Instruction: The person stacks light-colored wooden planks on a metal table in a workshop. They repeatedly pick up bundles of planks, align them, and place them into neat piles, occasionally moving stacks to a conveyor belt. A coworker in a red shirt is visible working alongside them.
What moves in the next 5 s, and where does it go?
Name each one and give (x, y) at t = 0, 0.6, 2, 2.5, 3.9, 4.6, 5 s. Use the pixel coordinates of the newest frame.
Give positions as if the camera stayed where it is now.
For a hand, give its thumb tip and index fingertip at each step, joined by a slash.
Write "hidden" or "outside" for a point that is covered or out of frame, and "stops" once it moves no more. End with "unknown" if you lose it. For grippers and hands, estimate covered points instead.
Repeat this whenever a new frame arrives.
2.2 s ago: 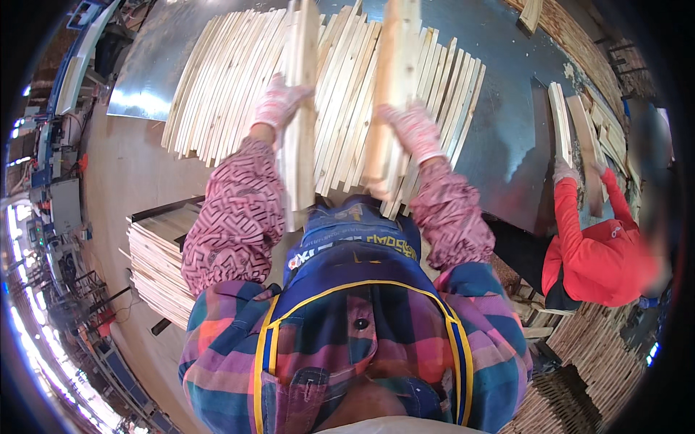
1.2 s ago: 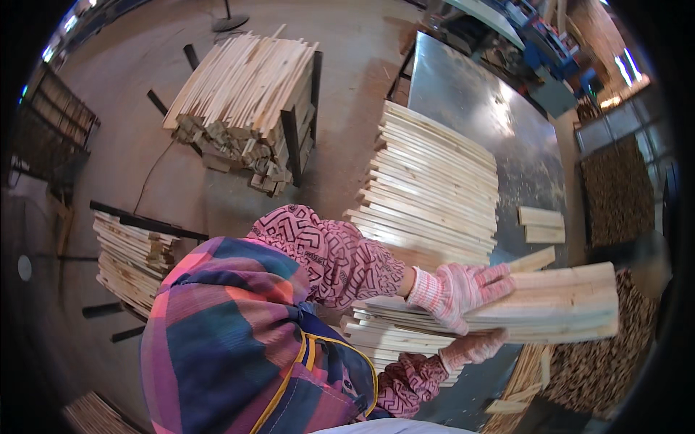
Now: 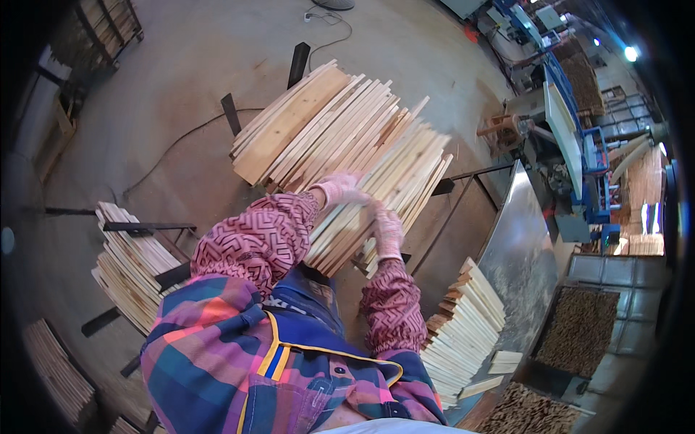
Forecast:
few wide tan planks: (291, 125) (293, 109) (307, 99) (278, 102) (300, 117) stops
left hand: (367, 202)/(359, 170) (284, 128)/(272, 114) (258, 144)/(274, 157) (234, 149)/(232, 145) (265, 116)/(249, 112) (392, 286)/(411, 260) (371, 382)/(392, 376)
right hand: (372, 198)/(380, 210) (357, 182)/(397, 176) (318, 82)/(344, 95) (282, 96)/(321, 101) (296, 212)/(306, 211) (366, 375)/(375, 378) (357, 430)/(347, 430)

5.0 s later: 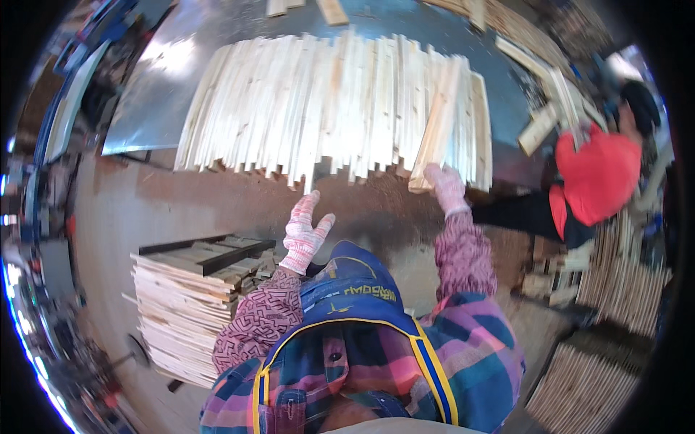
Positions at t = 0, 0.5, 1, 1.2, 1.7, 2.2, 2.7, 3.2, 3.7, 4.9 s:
single pale wooden plank: (437, 125) (142, 313) (183, 378) (193, 374) (183, 387) hidden hidden hidden hidden hidden
large batch of pale planks: (255, 106) (255, 106) (255, 106) (255, 106) (255, 106) (255, 106) (255, 106) (255, 106) (159, 106) (132, 111)
medium bundle of pale planks: (358, 103) (358, 103) (358, 103) (358, 103) (358, 103) (358, 103) (363, 106) (306, 110) (214, 97) (172, 82)
bundle of pale planks with a grey strip: (418, 114) (418, 114) (418, 114) (418, 114) (418, 114) (418, 114) (450, 105) (364, 106) (237, 88) (201, 67)
left hand: (328, 217)/(312, 192) (193, 285)/(173, 283) (215, 379)/(210, 380) (223, 372)/(225, 375) (213, 250)/(197, 248) (301, 195)/(309, 202) (288, 191)/(299, 197) (267, 187)/(282, 186) (156, 159)/(170, 159) (133, 204)/(137, 209)
right hand: (427, 169)/(437, 170) (270, 296)/(252, 273) (263, 309)/(253, 294) (259, 311)/(252, 294) (296, 213)/(295, 194) (499, 174)/(506, 175) (481, 132)/(480, 148) (451, 108)/(463, 120) (287, 76)/(310, 63) (153, 158)/(155, 151)

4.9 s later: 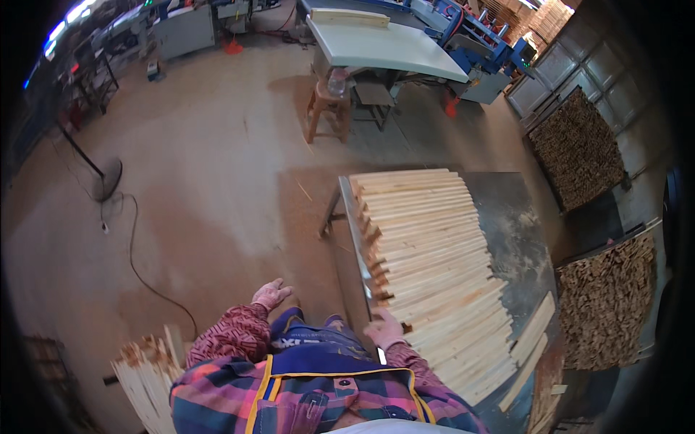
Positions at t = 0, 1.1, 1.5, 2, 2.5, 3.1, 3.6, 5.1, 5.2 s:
large batch of pale planks: (418, 228) (416, 236) (418, 228) (412, 234) (406, 209) (348, 141) (356, 70) (336, 15) (336, 15)
left hand: (293, 291)/(285, 281) (388, 177)/(384, 173) (395, 170)/(400, 165) (418, 172)/(408, 178) (402, 158)/(392, 173) (333, 95)/(337, 110) (336, 26)/(347, 32) (311, 8)/(319, 4) (304, 17)/(312, 14)
right hand: (368, 326)/(373, 314) (348, 331)/(349, 332) (357, 304)/(364, 306) (415, 308)/(421, 315) (437, 268)/(434, 272) (408, 183)/(410, 194) (404, 105)/(405, 116) (346, 30)/(350, 32) (326, 25)/(331, 27)

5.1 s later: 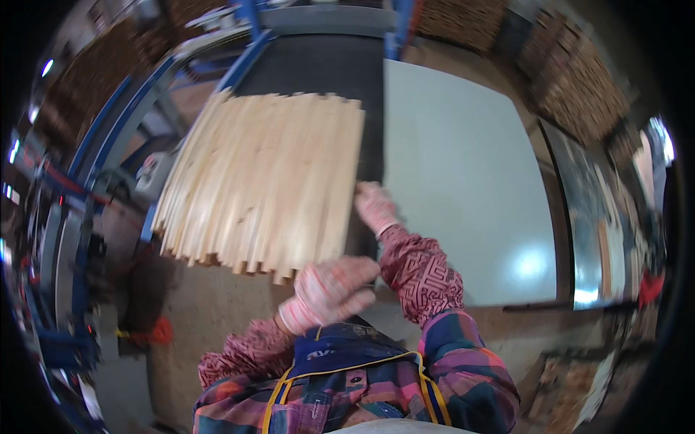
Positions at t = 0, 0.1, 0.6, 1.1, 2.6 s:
bundle of pale planks with a grey strip: (611, 272) (611, 272) (611, 272) (611, 272) (620, 253)
left hand: (364, 295)/(373, 270) (402, 327)/(415, 310) (514, 375)/(518, 366) (559, 351)/(556, 347) (608, 267)/(599, 258)
right hand: (358, 196)/(356, 188) (355, 244)/(349, 229) (522, 370)/(522, 364) (555, 348)/(553, 345) (626, 246)/(623, 254)

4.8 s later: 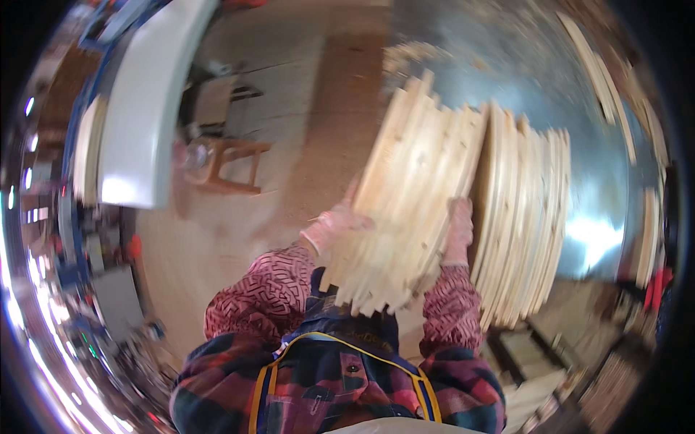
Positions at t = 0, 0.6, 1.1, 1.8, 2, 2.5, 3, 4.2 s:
medium bundle of pale planks: (402, 201) (279, 159) (239, 116) (147, 121) (171, 109) (177, 111) (172, 106) (137, 139)
left hand: (370, 221)/(358, 182) (236, 212)/(207, 153) (188, 140)/(187, 131) (118, 185)/(109, 173) (112, 193)/(104, 182) (92, 191)/(86, 187) (89, 160)/(85, 158) (144, 198)/(139, 171)
right hand: (463, 206)/(457, 197) (264, 144)/(261, 121) (217, 86)/(223, 86) (154, 86)/(173, 61) (137, 100)/(148, 71) (152, 115)/(155, 90) (154, 116)/(155, 91) (181, 118)/(191, 104)

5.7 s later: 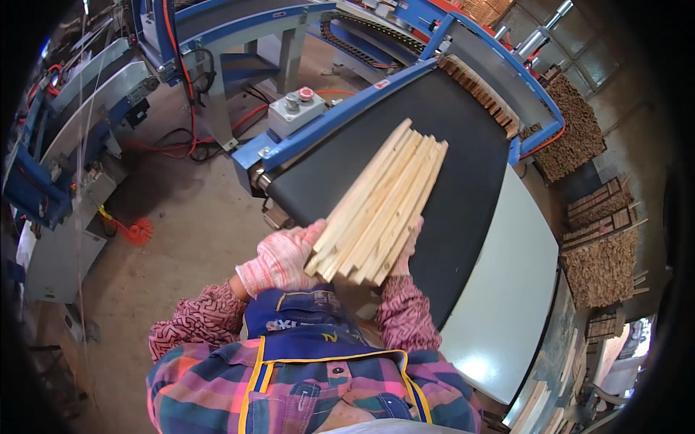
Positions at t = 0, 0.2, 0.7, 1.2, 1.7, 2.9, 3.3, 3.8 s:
medium bundle of pale planks: (380, 206) (335, 154) (355, 138) (355, 138) (355, 138) hidden hidden hidden
left hand: (322, 278)/(317, 218) (269, 211)/(269, 167) (274, 227)/(256, 204) (344, 343)/(352, 329) (427, 426)/(430, 418) (513, 433)/(511, 423) (519, 412)/(517, 406) (527, 408)/(520, 401)
right hand: (420, 210)/(395, 198) (376, 163)/(351, 159) (338, 189)/(347, 177) (373, 372)/(376, 357) (439, 432)/(437, 428) outside outside (536, 423)/(532, 417)

